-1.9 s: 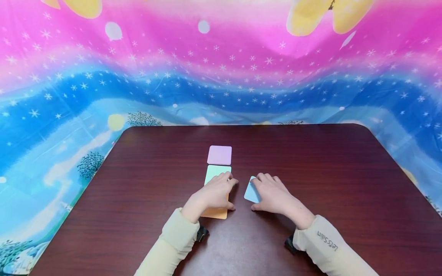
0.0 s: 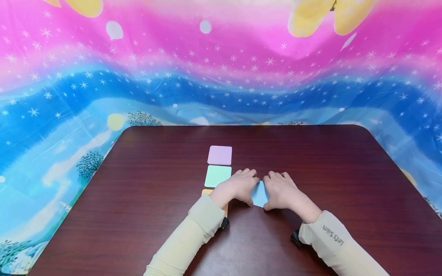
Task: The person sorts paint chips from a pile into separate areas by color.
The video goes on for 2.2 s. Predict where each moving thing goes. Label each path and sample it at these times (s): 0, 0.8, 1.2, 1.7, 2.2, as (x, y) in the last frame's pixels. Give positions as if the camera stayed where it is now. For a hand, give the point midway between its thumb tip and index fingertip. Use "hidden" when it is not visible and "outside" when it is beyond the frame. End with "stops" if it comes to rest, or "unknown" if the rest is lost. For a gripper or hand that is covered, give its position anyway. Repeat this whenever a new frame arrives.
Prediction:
light blue paint chip: (260, 194) (257, 189) (248, 181) (232, 175) (220, 176)
left hand: (259, 194) (255, 189) (245, 181) (229, 175) (218, 178)
right hand: (268, 197) (264, 192) (253, 183) (240, 178) (228, 181)

